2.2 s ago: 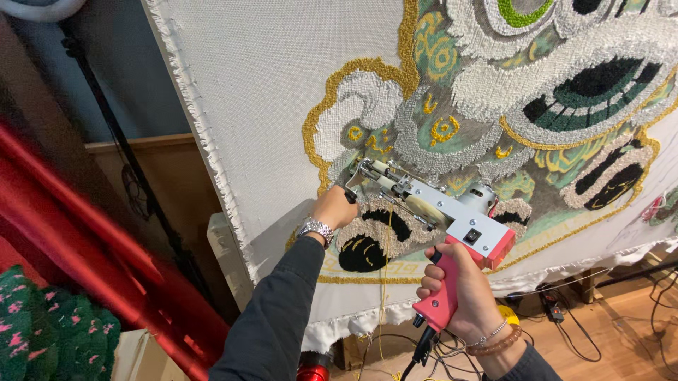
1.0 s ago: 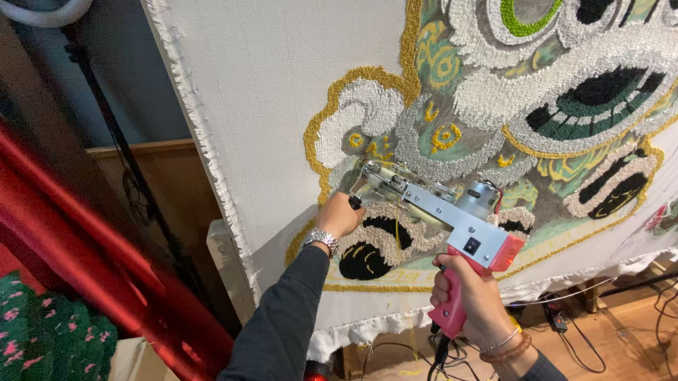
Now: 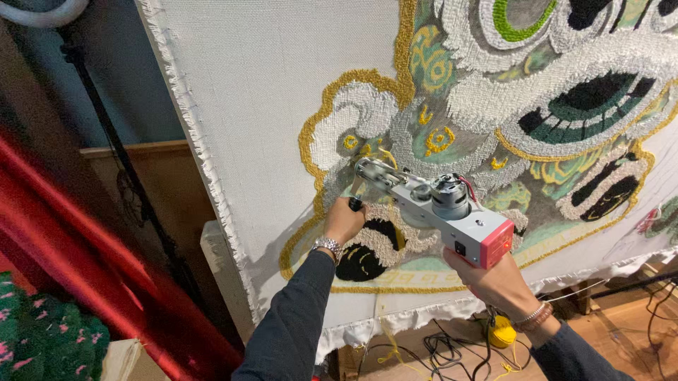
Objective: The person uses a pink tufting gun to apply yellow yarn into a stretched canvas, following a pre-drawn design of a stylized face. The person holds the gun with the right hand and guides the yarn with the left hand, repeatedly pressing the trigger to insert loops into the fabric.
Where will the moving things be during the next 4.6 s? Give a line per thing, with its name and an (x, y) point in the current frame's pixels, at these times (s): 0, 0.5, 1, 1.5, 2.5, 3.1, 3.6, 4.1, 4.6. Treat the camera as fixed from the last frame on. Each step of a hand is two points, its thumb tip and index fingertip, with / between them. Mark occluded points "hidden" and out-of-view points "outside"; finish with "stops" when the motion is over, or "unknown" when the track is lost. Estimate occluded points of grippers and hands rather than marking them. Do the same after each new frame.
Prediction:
pink and silver tufting gun: (447, 214) (475, 219) (505, 228) (490, 235) (478, 237) (469, 223) (467, 220) (440, 219) (439, 218)
yellow yarn strand: (381, 259) (385, 262) (394, 276) (392, 279) (389, 281) (388, 275) (385, 273) (381, 268) (381, 269)
left hand: (367, 208)/(361, 217) (400, 210)/(394, 205) (411, 218)/(414, 218) (407, 228)/(395, 225) (393, 243)/(393, 246) (392, 227)/(393, 232) (393, 227)/(387, 232) (369, 212)/(357, 226) (356, 211)/(349, 216)
right hand: (446, 251)/(452, 247) (484, 261)/(473, 249) (524, 274)/(499, 262) (507, 279)/(486, 270) (494, 280)/(471, 275) (483, 265)/(463, 259) (478, 263)/(462, 258) (461, 259)/(475, 249) (459, 256)/(466, 236)

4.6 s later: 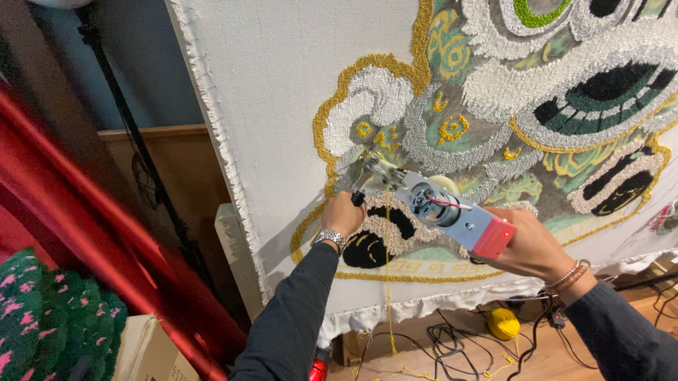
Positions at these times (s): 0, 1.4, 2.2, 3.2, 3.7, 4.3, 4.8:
pink and silver tufting gun: (447, 211) (453, 206) (456, 214) (459, 211) (459, 211) (468, 209) (519, 224)
yellow yarn strand: (388, 259) (384, 248) (399, 247) (404, 248) (407, 252) (394, 255) (414, 267)
left hand: (363, 203)/(356, 208) (362, 203)/(356, 210) (360, 199)/(351, 201) (357, 192)/(352, 197) (364, 194)/(361, 205) (398, 193)/(390, 202) (429, 212)/(427, 220)
right hand: (466, 248)/(474, 228) (454, 250)/(451, 248) (450, 252)/(438, 254) (453, 249)/(442, 252) (451, 251)/(443, 251) (466, 251)/(450, 244) (541, 276)/(506, 266)

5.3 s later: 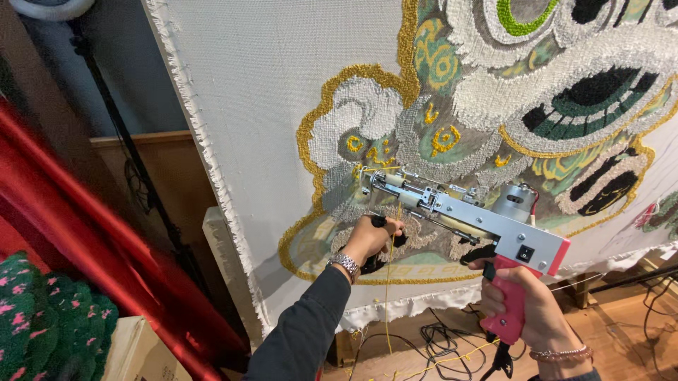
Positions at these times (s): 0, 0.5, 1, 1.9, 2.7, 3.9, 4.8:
pink and silver tufting gun: (487, 226) (485, 225) (476, 216) (454, 210) (456, 207) (458, 206) (480, 207)
yellow yarn strand: (389, 270) (390, 270) (384, 267) (380, 260) (389, 254) (399, 251) (407, 252)
left hand: (395, 222)/(401, 225) (397, 226)/(397, 232) (395, 221)/(394, 229) (379, 197)/(373, 213) (373, 197)/(356, 208) (378, 194)/(368, 210) (401, 198)/(396, 190)
right hand: (499, 272)/(473, 267) (498, 270)/(471, 266) (488, 258)/(466, 259) (450, 251)/(438, 248) (452, 242)/(435, 246) (451, 248)/(440, 247) (486, 253)/(465, 245)

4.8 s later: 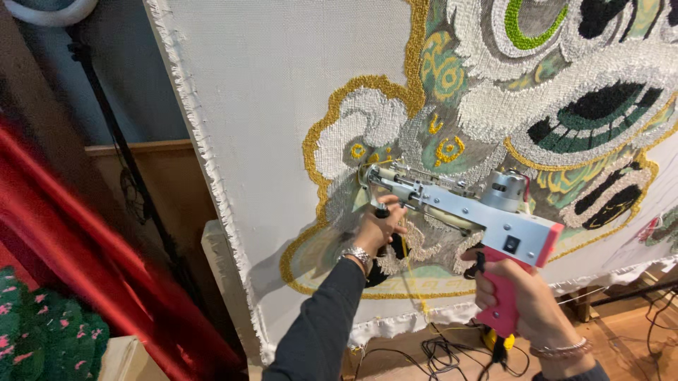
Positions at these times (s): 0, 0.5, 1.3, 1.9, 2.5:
pink and silver tufting gun: (482, 220) (520, 226) (511, 253) (496, 262) (478, 265)
yellow yarn strand: (409, 265) (424, 271) (436, 276) (426, 284) (410, 290)
left hand: (402, 210)/(397, 201) (426, 213)/(428, 214) (347, 188)/(352, 162) (348, 191)/(350, 161) (392, 244)/(384, 221)
right hand: (490, 267)/(468, 259) (546, 280)/(509, 269) (524, 309)/(492, 291) (509, 320)/(480, 302) (494, 321)/(463, 305)

